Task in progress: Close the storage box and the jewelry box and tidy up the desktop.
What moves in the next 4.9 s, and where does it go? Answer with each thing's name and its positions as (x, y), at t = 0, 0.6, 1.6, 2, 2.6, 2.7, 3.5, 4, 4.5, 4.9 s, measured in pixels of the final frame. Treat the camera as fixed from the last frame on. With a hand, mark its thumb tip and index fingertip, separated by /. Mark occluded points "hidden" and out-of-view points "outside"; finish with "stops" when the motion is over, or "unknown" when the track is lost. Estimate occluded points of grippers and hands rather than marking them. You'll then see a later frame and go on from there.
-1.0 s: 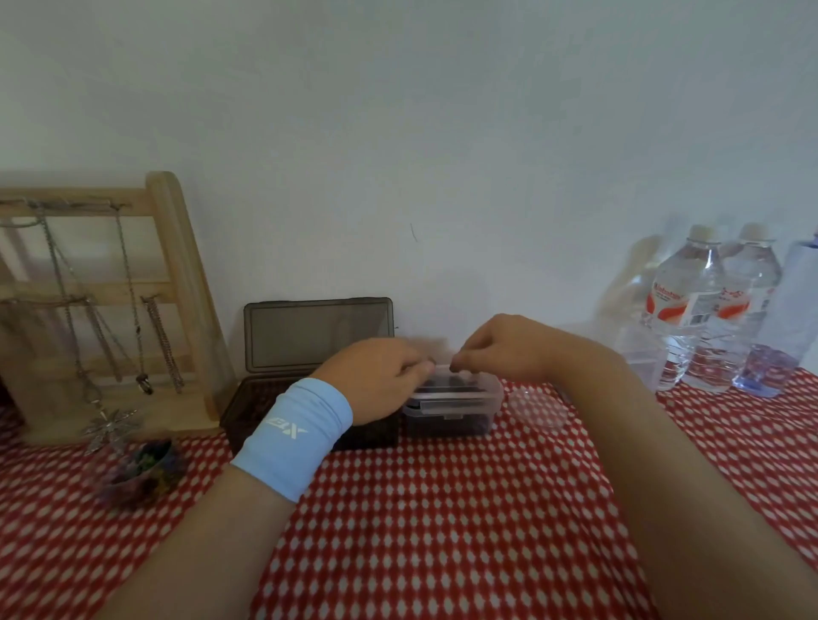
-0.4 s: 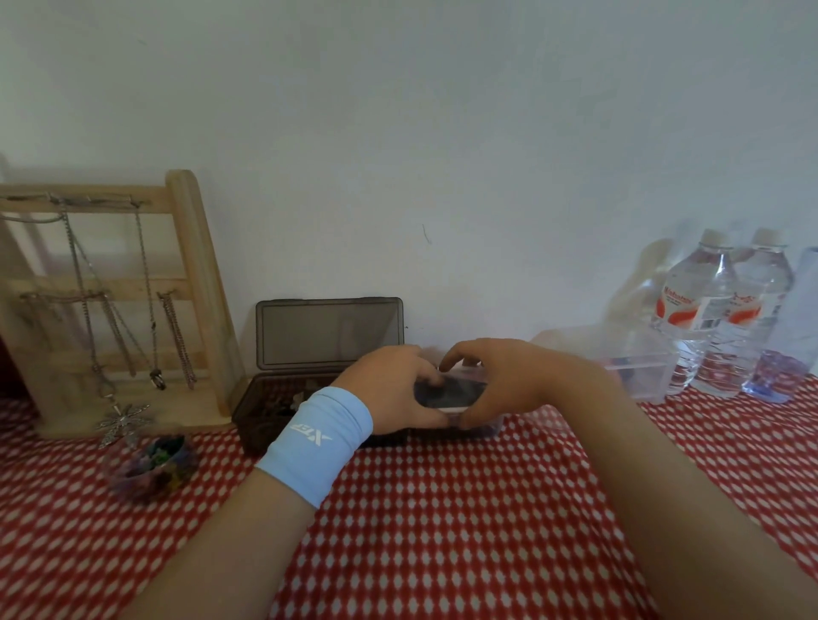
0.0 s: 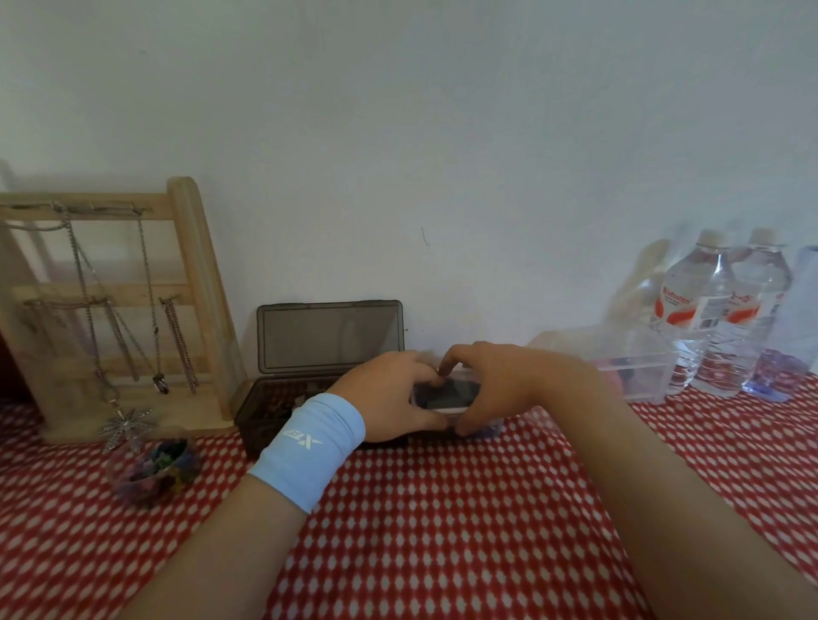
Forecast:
small clear storage box with white-rimmed lid: (454, 405) (455, 408) (433, 411) (438, 390) stops
dark translucent hinged jewelry box: (322, 407) (332, 400) (334, 414) (330, 388) (319, 390) (307, 393) (319, 390) stops
small round clear jar of colorful items: (157, 473) (157, 473) (157, 473) (157, 473) (157, 473) (157, 473) (245, 450) (452, 444) stops
round clear plastic lid: (542, 418) (542, 418) (542, 418) (542, 418) (542, 418) (542, 418) (542, 418) (536, 417) (531, 417) (465, 428)
left hand: (451, 416)/(449, 386) (341, 330)/(336, 283) (329, 443)/(339, 379) (338, 412)/(353, 359) (275, 384)/(299, 367) (239, 392)/(262, 384) (282, 457)/(267, 400) (479, 463)/(475, 402) (456, 438)/(455, 391) (429, 402)/(437, 378)
right hand: (449, 430)/(435, 371) (399, 335)/(402, 285) (415, 431)/(388, 370) (443, 403)/(420, 370) (367, 372)/(355, 354) (322, 381)/(307, 377) (305, 435)/(274, 414) (504, 415)/(480, 408) (518, 416)/(513, 395) (436, 444)/(442, 415)

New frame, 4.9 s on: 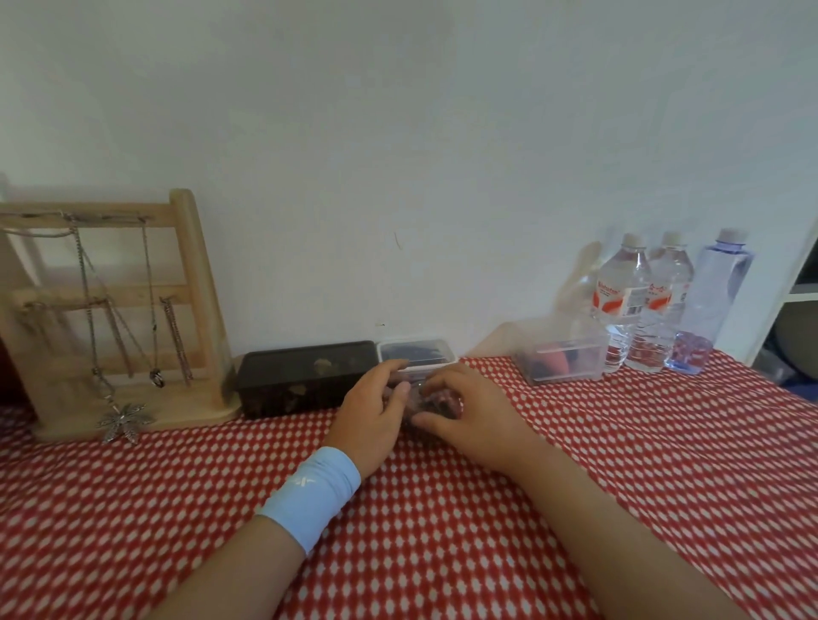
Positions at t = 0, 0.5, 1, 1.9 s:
small round clear jar of colorful items: (432, 414) (429, 417) (424, 417) (485, 357)
round clear plastic lid: (437, 398) (432, 401) (426, 402) (480, 351)
left hand: (406, 381)/(412, 362) (419, 392)/(425, 385) (424, 399)/(426, 385) (407, 364)/(420, 346)
right hand: (413, 416)/(417, 392) (443, 389)/(425, 379) (425, 412)/(426, 371) (457, 365)/(464, 346)

